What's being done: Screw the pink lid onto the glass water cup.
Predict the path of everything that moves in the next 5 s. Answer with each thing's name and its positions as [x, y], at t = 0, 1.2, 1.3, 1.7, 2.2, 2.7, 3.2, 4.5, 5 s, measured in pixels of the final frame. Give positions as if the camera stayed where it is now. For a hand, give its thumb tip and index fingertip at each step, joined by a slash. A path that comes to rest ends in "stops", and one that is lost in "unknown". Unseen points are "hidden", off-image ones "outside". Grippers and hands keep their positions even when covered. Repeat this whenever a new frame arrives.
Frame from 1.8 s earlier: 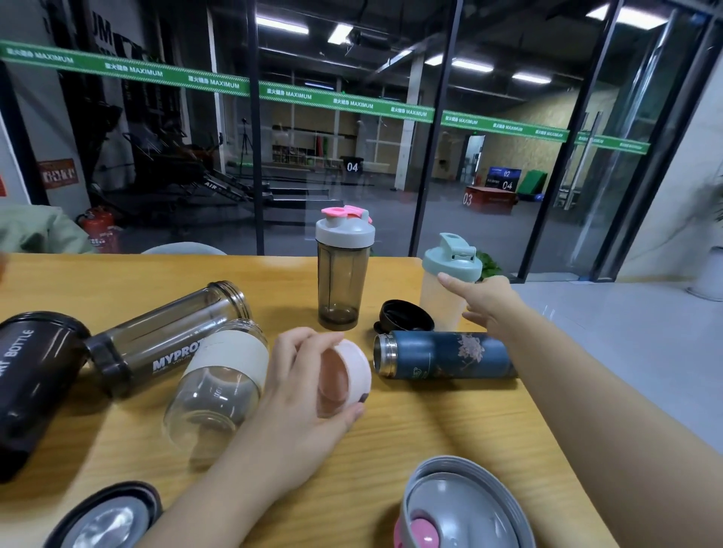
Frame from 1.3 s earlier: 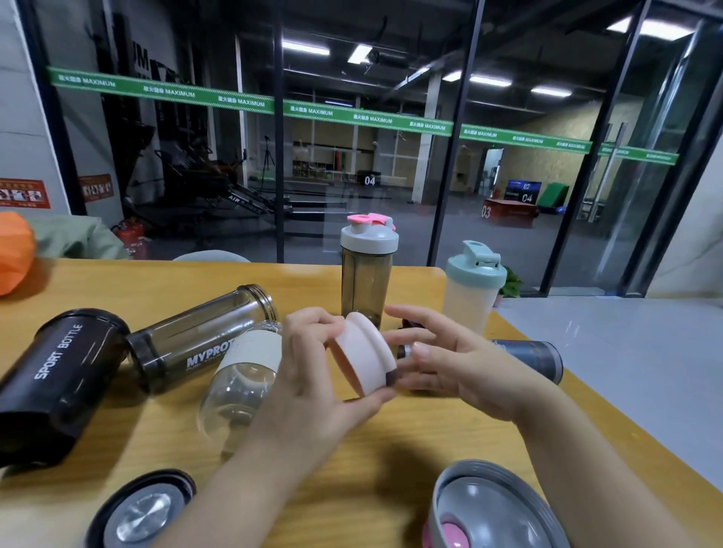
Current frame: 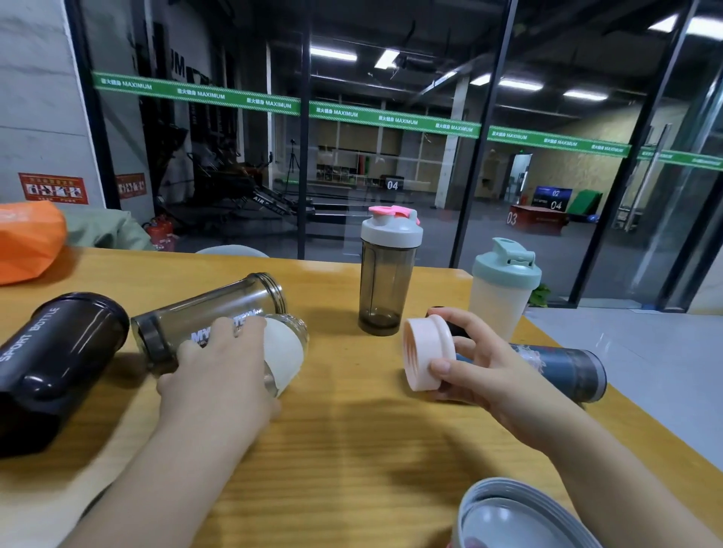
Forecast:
pale pink screw lid: [428, 353] [441, 335] [441, 336] [439, 345] [434, 354] [434, 353] [437, 354] [435, 349] [436, 355]
glass cup with cream sleeve: [260, 362] [341, 347] [343, 346] [336, 352] stops
left hand: [276, 384]/[259, 309] [301, 294]/[315, 309] [303, 295]/[317, 311] [294, 296]/[311, 314] [294, 300]/[308, 314] [295, 300]/[309, 315] stops
right hand: [433, 371]/[423, 313] [443, 370]/[442, 295] [446, 370]/[442, 296] [441, 385]/[434, 307] [434, 386]/[424, 316] [436, 370]/[426, 312] [456, 344]/[423, 350] [443, 395]/[433, 305] [449, 361]/[418, 332]

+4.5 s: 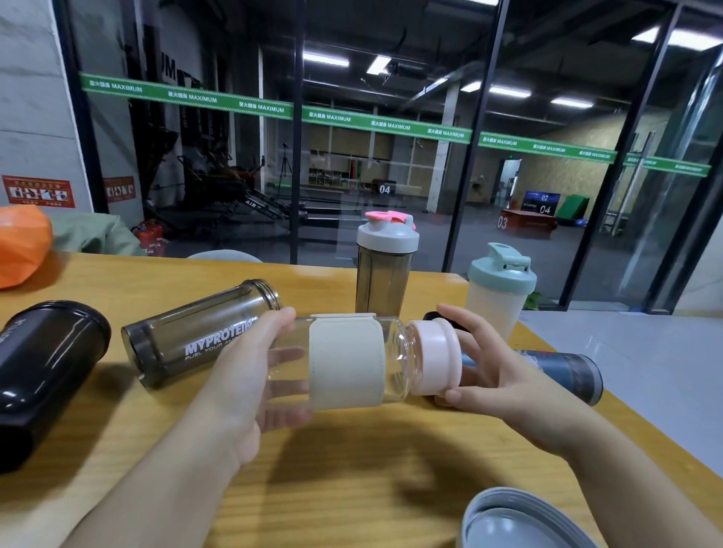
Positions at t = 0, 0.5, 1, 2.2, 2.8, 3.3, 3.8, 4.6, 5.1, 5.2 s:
pale pink screw lid: [435, 356] [436, 362] [434, 354] [434, 359] [434, 357] [435, 366] [432, 352] [433, 353] [441, 369] [446, 373]
right hand: [445, 403]/[433, 312] [450, 368]/[417, 338] [445, 372]/[432, 310] [439, 397]/[424, 316] [445, 381]/[431, 310] [445, 353]/[421, 366] [436, 399]/[435, 301] [442, 383]/[436, 299] [454, 348]/[423, 366] [453, 347]/[428, 396]

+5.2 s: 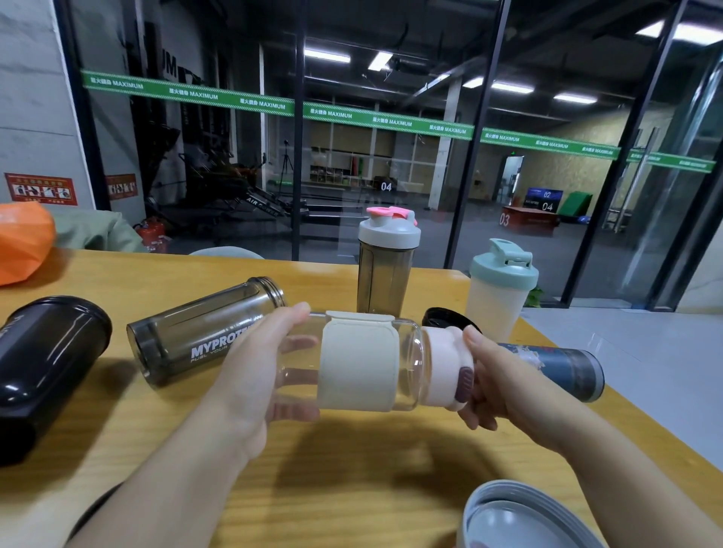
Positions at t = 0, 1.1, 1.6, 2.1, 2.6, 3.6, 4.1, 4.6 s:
pale pink screw lid: [447, 367] [440, 353] [443, 359] [443, 352] [444, 350] [426, 300] [359, 225] [350, 247]
glass cup with cream sleeve: [348, 362] [344, 355] [347, 357] [349, 353] [345, 354] [338, 319] [321, 298] [337, 315]
left hand: [307, 306]/[323, 315] [300, 302]/[317, 308] [304, 306]/[319, 308] [301, 302]/[318, 305] [301, 297]/[318, 311] [272, 273]/[290, 271] [265, 276]/[251, 256] [258, 313]/[230, 298]
right hand: [455, 342]/[430, 390] [441, 387]/[433, 300] [452, 368]/[421, 329] [442, 366]/[434, 296] [447, 377]/[430, 306] [415, 282]/[400, 295] [330, 220]/[358, 196] [316, 250]/[357, 220]

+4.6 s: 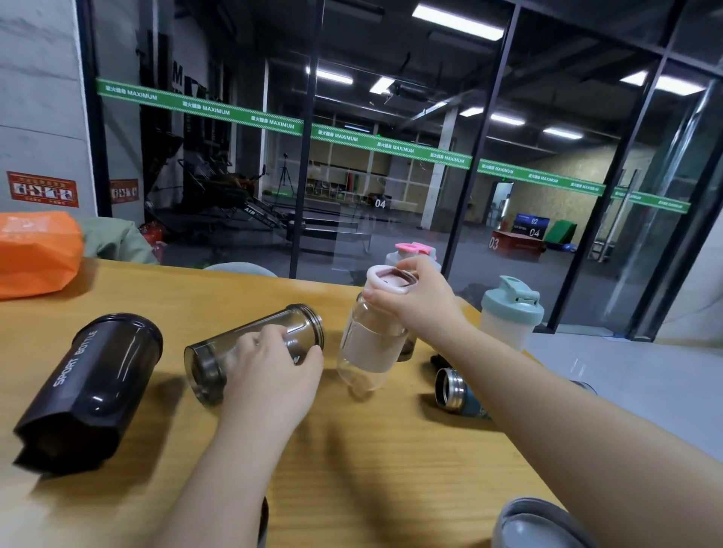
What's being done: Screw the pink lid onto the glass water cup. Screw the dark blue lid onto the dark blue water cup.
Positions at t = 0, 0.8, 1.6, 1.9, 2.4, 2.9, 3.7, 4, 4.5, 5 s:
dark blue screw lid: [262, 522] [262, 522] [262, 522] [262, 522] outside [396, 446] [407, 411] [425, 420] [426, 419] [444, 425]
dark blue thermos cup: [491, 397] [491, 397] [491, 397] [491, 397] [491, 397] [491, 397] [491, 397] [542, 423] [523, 409] [502, 404]
left hand: [312, 340]/[282, 324] [311, 354]/[280, 336] [337, 432]/[320, 386] outside/[298, 447] [301, 507]/[304, 452] [354, 383]/[378, 384] [361, 365]/[373, 361] [382, 383]/[386, 376] [382, 387]/[389, 382] [421, 416]/[392, 378]
right hand: [362, 286]/[394, 259] [351, 288]/[390, 270] [406, 358]/[420, 329] [431, 368]/[436, 346] [478, 367]/[478, 349] [508, 360]/[514, 336] [500, 406]/[490, 353] [513, 439]/[492, 360] [486, 418]/[466, 352] [466, 427]/[451, 354]

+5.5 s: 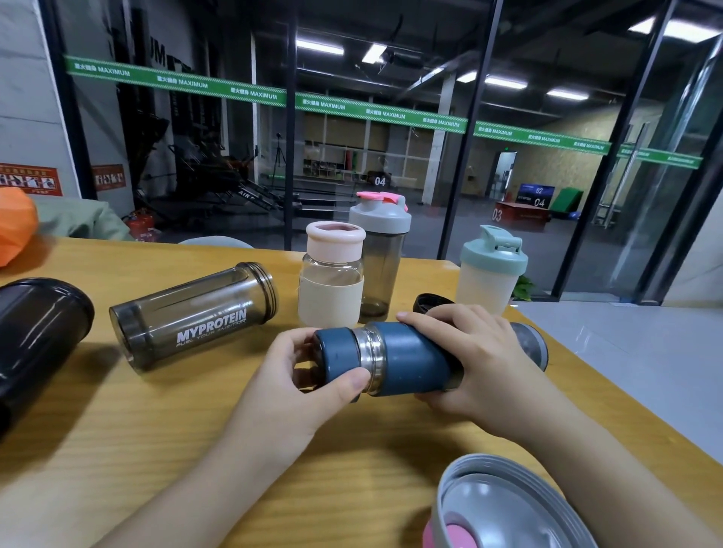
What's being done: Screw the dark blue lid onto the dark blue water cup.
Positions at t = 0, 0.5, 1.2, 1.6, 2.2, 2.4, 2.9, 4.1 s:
dark blue screw lid: [338, 362] [341, 362] [352, 367] stops
left hand: [365, 387]/[337, 332] [373, 388]/[339, 326] [367, 387]/[364, 321] [362, 367]/[360, 322] [362, 419]/[366, 324] [367, 375]/[329, 305] [366, 414]/[363, 328] [378, 395]/[351, 317]

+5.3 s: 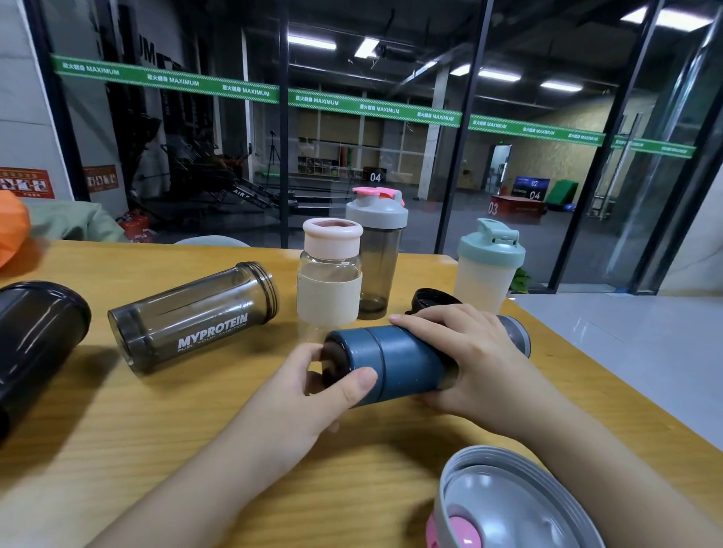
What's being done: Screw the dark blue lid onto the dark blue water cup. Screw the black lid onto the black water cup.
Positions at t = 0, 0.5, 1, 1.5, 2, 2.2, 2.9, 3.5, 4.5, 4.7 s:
dark blue screw lid: [351, 366] [356, 363] [354, 363] [365, 345] [481, 233] [513, 223] [558, 209] stops
dark blue thermos cup: [446, 353] [451, 346] [450, 346] [462, 329] [508, 308] [518, 310] [540, 303] [567, 288] stops
black lid with loop handle: [434, 301] [434, 301] [434, 301] [434, 301] [434, 301] [434, 301] [434, 301] [434, 301] [470, 297] [461, 291]
left hand: [365, 378]/[352, 351] [378, 414]/[365, 326] [391, 411]/[353, 318] [390, 413]/[344, 299] [385, 419]/[381, 387] [383, 413]/[380, 394] [376, 410]/[378, 399] [428, 383]/[418, 340] [417, 325]/[411, 313] [400, 337]/[395, 331]
right hand: [418, 387]/[391, 315] [420, 384]/[395, 310] [416, 382]/[393, 308] [418, 363]/[407, 291] [464, 320]/[501, 244] [479, 305]/[519, 246] [513, 278]/[541, 262] [521, 281]/[584, 244] [467, 307]/[469, 281] [472, 296]/[480, 277]

